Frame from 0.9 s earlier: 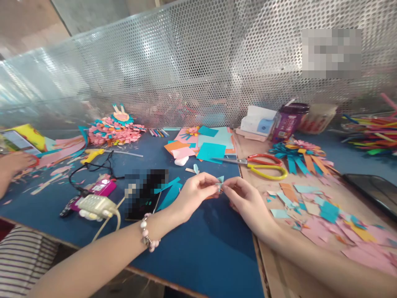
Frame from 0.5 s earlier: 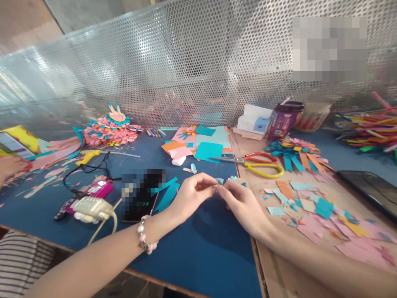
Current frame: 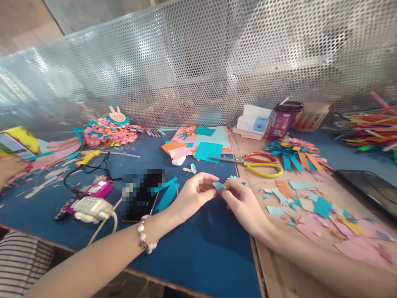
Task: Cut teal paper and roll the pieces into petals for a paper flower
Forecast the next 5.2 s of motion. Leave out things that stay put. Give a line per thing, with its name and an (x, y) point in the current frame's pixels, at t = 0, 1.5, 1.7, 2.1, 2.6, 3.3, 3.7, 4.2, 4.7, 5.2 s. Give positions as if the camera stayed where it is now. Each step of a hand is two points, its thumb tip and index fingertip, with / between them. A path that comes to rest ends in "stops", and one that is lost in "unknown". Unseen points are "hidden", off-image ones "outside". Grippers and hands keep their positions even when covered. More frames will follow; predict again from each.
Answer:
left hand: (218, 190)/(219, 180) (220, 183)/(225, 181) (220, 184)/(223, 182) (217, 183)/(219, 185) (218, 184)/(220, 186) (218, 186)/(221, 186) (216, 186)/(219, 188) (214, 181)/(215, 186) (216, 183)/(217, 184) (217, 185)/(217, 186)
right hand: (221, 189)/(224, 198) (225, 186)/(221, 186) (223, 186)/(218, 184) (223, 185)/(220, 183) (226, 183)/(224, 179) (222, 185)/(222, 187) (221, 187)/(222, 187) (220, 191)/(216, 189) (228, 189)/(219, 188) (223, 187)/(220, 185)

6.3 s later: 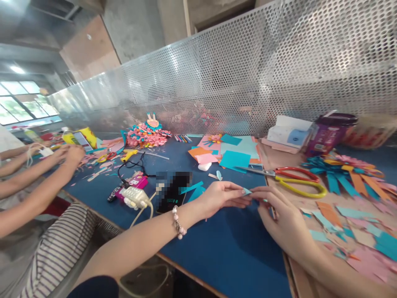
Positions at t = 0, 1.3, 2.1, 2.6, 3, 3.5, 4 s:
small light teal paper piece: (247, 192) (248, 197) (250, 200) (250, 201) (249, 198) (248, 196) (246, 196)
left hand: (246, 192)/(246, 192) (250, 198)/(249, 198) (252, 203)/(249, 204) (252, 205)/(249, 204) (251, 199)/(249, 203) (248, 197)/(247, 197) (246, 195)/(247, 194)
right hand: (260, 202)/(250, 198) (254, 198)/(250, 198) (256, 196)/(252, 201) (253, 197)/(252, 205) stops

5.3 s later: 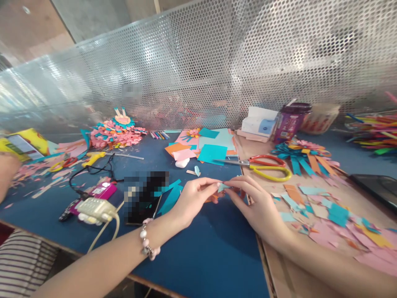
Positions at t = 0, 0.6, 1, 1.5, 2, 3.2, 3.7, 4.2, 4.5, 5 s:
small light teal paper piece: (222, 187) (224, 189) (227, 190) (223, 191) (224, 190) (223, 188) (217, 180) (224, 183) (230, 187) (245, 179)
left hand: (221, 184)/(224, 183) (223, 189)/(226, 186) (229, 196)/(228, 188) (220, 188)/(223, 192) (223, 190)/(224, 191) (220, 189)/(219, 180) (212, 180)/(212, 173) (218, 184)/(221, 179) (221, 189)/(226, 186) (240, 184)/(243, 173)
right hand: (230, 190)/(224, 186) (231, 188)/(226, 189) (232, 189)/(228, 188) (231, 192)/(228, 188) (228, 194)/(224, 184) (230, 190)/(226, 188) (248, 189)/(261, 154) unknown

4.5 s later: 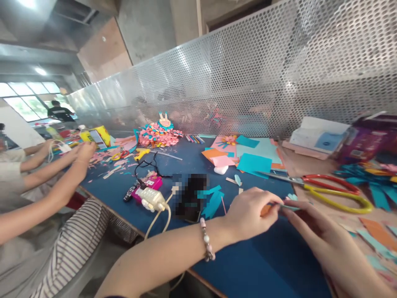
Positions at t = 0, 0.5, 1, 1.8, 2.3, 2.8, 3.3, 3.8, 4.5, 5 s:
small light teal paper piece: (288, 207) (310, 202) (301, 206) (296, 207) (294, 206) (295, 206) (295, 206) (296, 210) (292, 208) (290, 208)
left hand: (278, 208)/(283, 205) (306, 207)/(308, 195) (295, 209)/(293, 207) (292, 206)/(294, 205) (291, 205)/(294, 205) (291, 205)/(293, 205) (289, 205)/(292, 204) (293, 205)/(293, 206) (285, 199)/(285, 198) (293, 208)/(290, 201)
right hand: (284, 213)/(281, 203) (303, 211)/(304, 215) (297, 211)/(299, 214) (301, 211)/(293, 209) (302, 210)/(292, 207) (304, 210)/(296, 210) (305, 212)/(299, 214) (308, 210)/(299, 211) (309, 216)/(290, 206) (298, 211)/(293, 209)

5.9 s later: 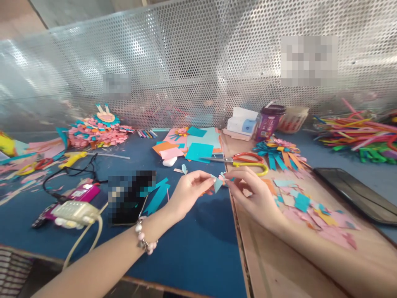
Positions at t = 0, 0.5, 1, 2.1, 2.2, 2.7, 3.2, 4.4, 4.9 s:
left hand: (215, 179)/(215, 182) (218, 186)/(217, 185) (218, 187)/(217, 179) (216, 185)/(215, 179) (216, 185)/(216, 180) (218, 187)/(216, 181) (218, 187)/(219, 182) (218, 193)/(218, 183) (220, 191)/(220, 190)
right hand: (229, 184)/(224, 179) (227, 191)/(219, 187) (225, 194)/(219, 194) (224, 187)/(222, 190) (224, 187)/(222, 190) (221, 187)/(221, 191) (222, 184)/(221, 186) (220, 189)/(220, 190) (222, 188)/(221, 190)

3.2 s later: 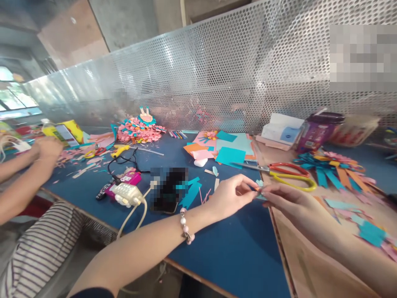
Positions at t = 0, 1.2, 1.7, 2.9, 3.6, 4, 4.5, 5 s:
left hand: (259, 194)/(259, 189) (259, 200)/(257, 190) (261, 198)/(260, 197) (263, 198)/(261, 196) (261, 194)/(260, 195) (259, 193)/(258, 195) (261, 193)/(258, 195) (261, 194)/(260, 198)

